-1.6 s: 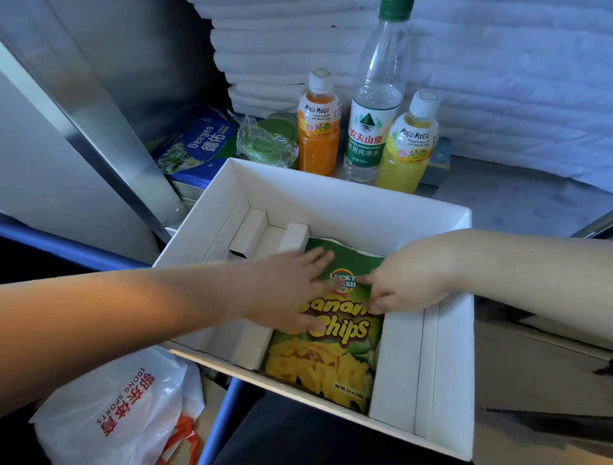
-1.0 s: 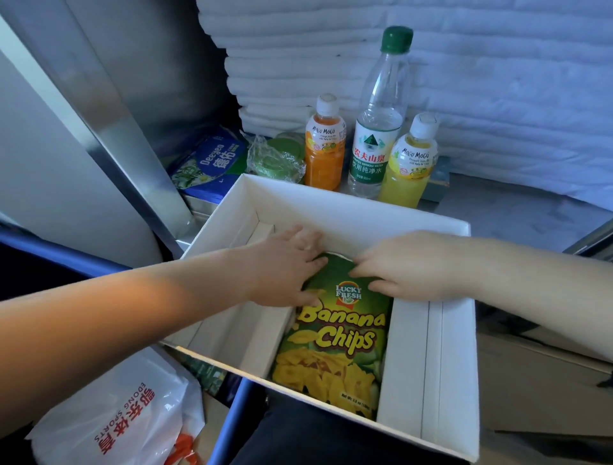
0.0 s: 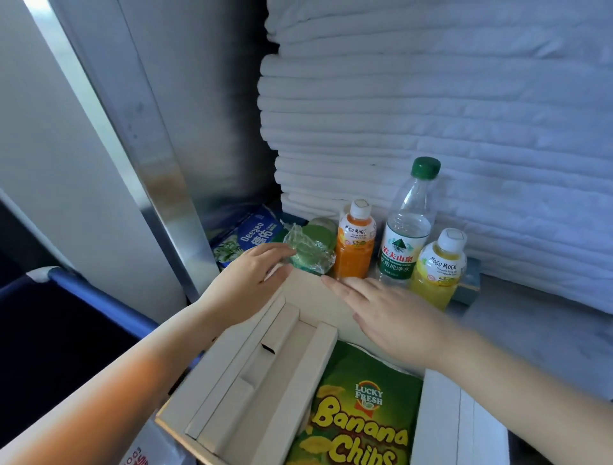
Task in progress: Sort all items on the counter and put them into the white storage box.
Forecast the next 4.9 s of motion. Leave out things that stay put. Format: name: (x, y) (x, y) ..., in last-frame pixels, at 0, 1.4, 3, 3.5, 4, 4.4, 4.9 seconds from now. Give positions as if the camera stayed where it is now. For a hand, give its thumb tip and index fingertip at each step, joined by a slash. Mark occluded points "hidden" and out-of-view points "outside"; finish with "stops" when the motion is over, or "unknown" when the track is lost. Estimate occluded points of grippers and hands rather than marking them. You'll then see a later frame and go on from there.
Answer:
blue and green wet wipes pack: (249, 238) (260, 232) (336, 353) (342, 419) (351, 450) stops
left hand: (288, 262)/(298, 246) (277, 239)/(258, 215) (362, 384)/(352, 297) (373, 461)/(352, 339) outside/(366, 396) outside/(372, 381) outside/(373, 384)
right hand: (355, 313)/(325, 270) (348, 309)/(326, 266) (399, 348)/(382, 332) (395, 398)/(389, 396) (412, 406)/(409, 414) (399, 435)/(372, 401) (392, 424)/(375, 406)

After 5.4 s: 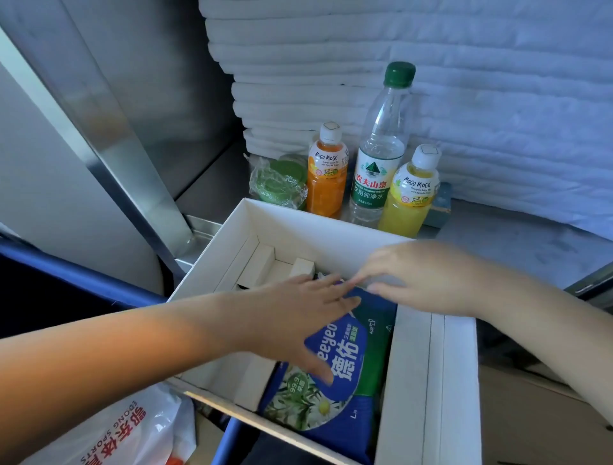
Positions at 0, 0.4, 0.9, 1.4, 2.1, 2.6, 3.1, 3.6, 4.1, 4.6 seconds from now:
yellow juice bottle: (411, 194) (411, 194) (418, 198) (467, 207) (480, 188) (491, 179) stops
small teal carton: (441, 205) (441, 205) (441, 205) (441, 205) (441, 205) (441, 205) (441, 205) (415, 208) (423, 187) (419, 190)
left hand: (340, 366)/(364, 287) (330, 249)/(346, 207) (323, 262)/(341, 212) (323, 263)/(342, 210) stops
right hand: (362, 282)/(345, 283) (424, 170)/(428, 142) (429, 168)/(429, 141) (499, 164)/(493, 137) (518, 154)/(523, 124) (418, 190)/(411, 169) (421, 223)/(402, 195) (394, 236)/(400, 198) (399, 228)/(409, 170) (389, 252)/(400, 162)

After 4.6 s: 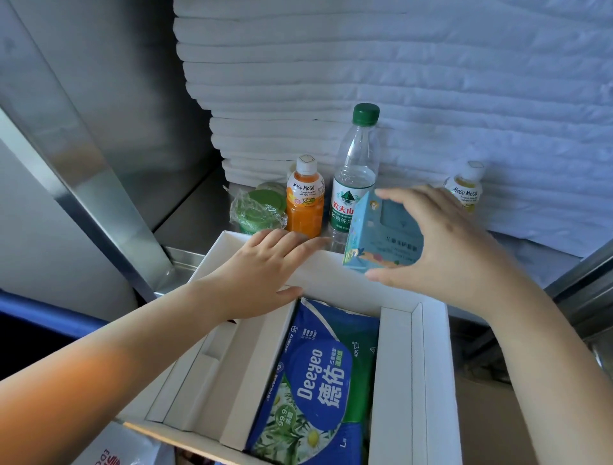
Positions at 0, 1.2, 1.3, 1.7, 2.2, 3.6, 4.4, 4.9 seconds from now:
small teal carton: (386, 233) (317, 325) (317, 326) (323, 319) stops
left hand: (302, 291)/(319, 237) (292, 362)/(297, 300) (292, 356)/(298, 293) (288, 344)/(315, 299) (282, 335)/(313, 294) (284, 348)/(303, 287) (265, 270)/(273, 220) (308, 191)/(303, 135)
right hand: (367, 277)/(372, 192) (319, 360)/(315, 311) (333, 352)/(325, 318) (329, 353)/(322, 313) (341, 341)/(350, 329) (332, 350)/(299, 316) (357, 277)/(313, 232) (363, 203)/(369, 159)

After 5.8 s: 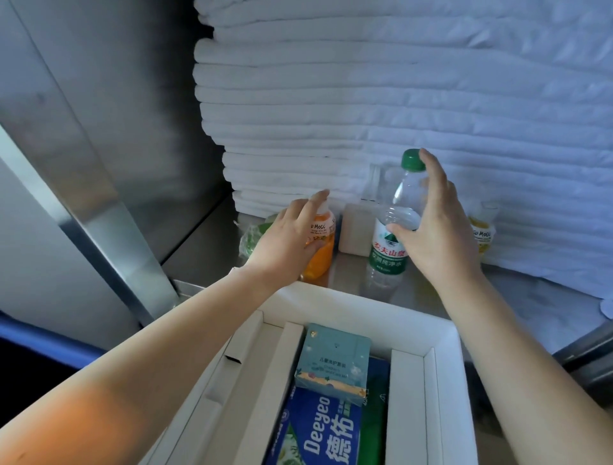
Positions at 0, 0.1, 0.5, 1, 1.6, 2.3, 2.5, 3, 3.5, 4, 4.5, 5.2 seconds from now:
clear water bottle with green cap: (397, 222) (408, 222) (415, 214) stops
orange juice bottle: (319, 242) (319, 240) (319, 239) (315, 229) (217, 181) (227, 209) (228, 210) (222, 206) stops
small blue spray bottle: hidden hidden hidden hidden (329, 232) (329, 231) (329, 231) (329, 236) (328, 235) (269, 303) (228, 422) (220, 443)
left hand: (320, 238)/(324, 187) (320, 239)/(322, 187) (320, 238)/(323, 186) (314, 226)/(314, 172) (218, 179)/(205, 118) (227, 207)/(218, 163) (231, 202)/(211, 155) (265, 260)/(267, 226) (265, 263)/(273, 240) (225, 304)/(244, 267) (204, 313)/(237, 268) (204, 313)/(235, 262)
right hand: (387, 225)/(421, 155) (399, 223)/(437, 156) (410, 214)/(445, 150) (393, 201)/(424, 146) (339, 221)/(331, 213) (346, 229)/(336, 225) (345, 227)/(335, 225) (343, 223)/(330, 218) (336, 214)/(332, 206) (275, 268)/(275, 263) (232, 385)/(232, 382) (249, 383)/(253, 367)

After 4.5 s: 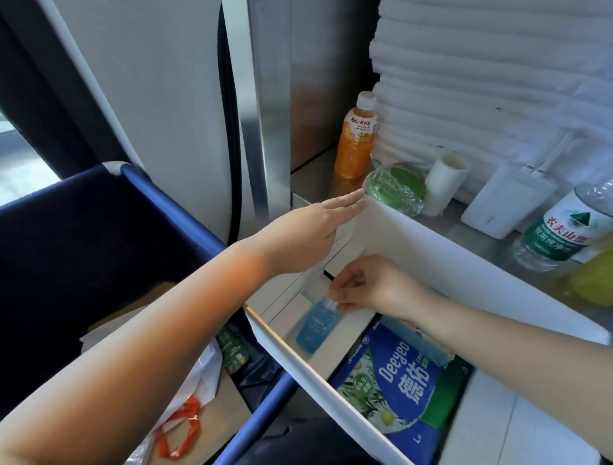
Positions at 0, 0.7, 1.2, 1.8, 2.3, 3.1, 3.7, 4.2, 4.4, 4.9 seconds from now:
small blue spray bottle: (319, 323) (304, 337) stops
white roll: (443, 184) (443, 184) (439, 185) (450, 193) (460, 185) stops
green tub in plastic wrap: (396, 189) (396, 189) (396, 189) (396, 189) (378, 181) (361, 181) stops
pale green oval case with ring: (408, 168) (408, 168) (408, 168) (408, 168) (405, 169) (400, 170) (404, 167) (409, 177) (432, 168) (415, 225)
left hand: (328, 224)/(370, 195) (326, 225)/(369, 189) (358, 212)/(393, 176) (367, 213)/(394, 173) (370, 215)/(395, 173) (369, 217)/(394, 175) (370, 217)/(395, 178) (378, 219)/(396, 178) (387, 209)/(393, 162) (412, 244)/(420, 191)
right hand: (330, 296)/(331, 293) (348, 299)/(350, 290) (449, 171)/(437, 149) (457, 185)/(453, 158) (389, 202)/(373, 169) (418, 187)/(402, 174) (421, 193)/(401, 173) (429, 184)/(406, 161) (449, 187)/(430, 142) (419, 249)/(408, 201)

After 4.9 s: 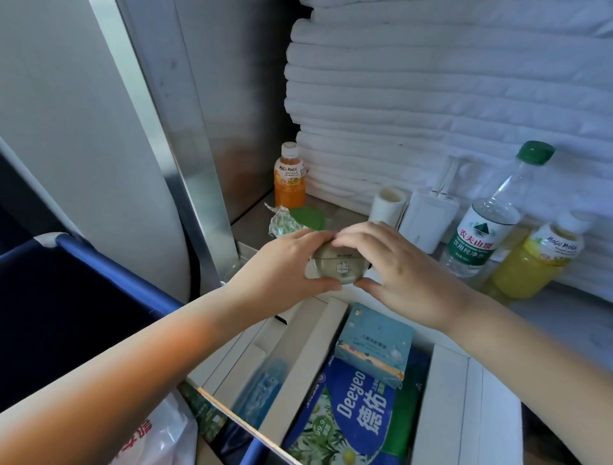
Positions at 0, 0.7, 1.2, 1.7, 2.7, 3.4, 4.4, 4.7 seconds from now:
pale green oval case with ring: (340, 263) (310, 307) (306, 331) (304, 334) (302, 339) (311, 337) stops
left hand: (344, 280)/(342, 229) (310, 323)/(319, 271) (318, 352)/(310, 292) (305, 342)/(303, 288) (300, 345)/(305, 299) (315, 266)/(325, 220) (344, 273)/(352, 226) (344, 274)/(352, 225)
right hand: (352, 282)/(332, 241) (343, 303)/(333, 302) (340, 298)/(340, 299) (334, 288)/(323, 297) (329, 294)/(321, 302) (368, 268)/(363, 252) (437, 230)/(438, 216) (474, 214)/(533, 171)

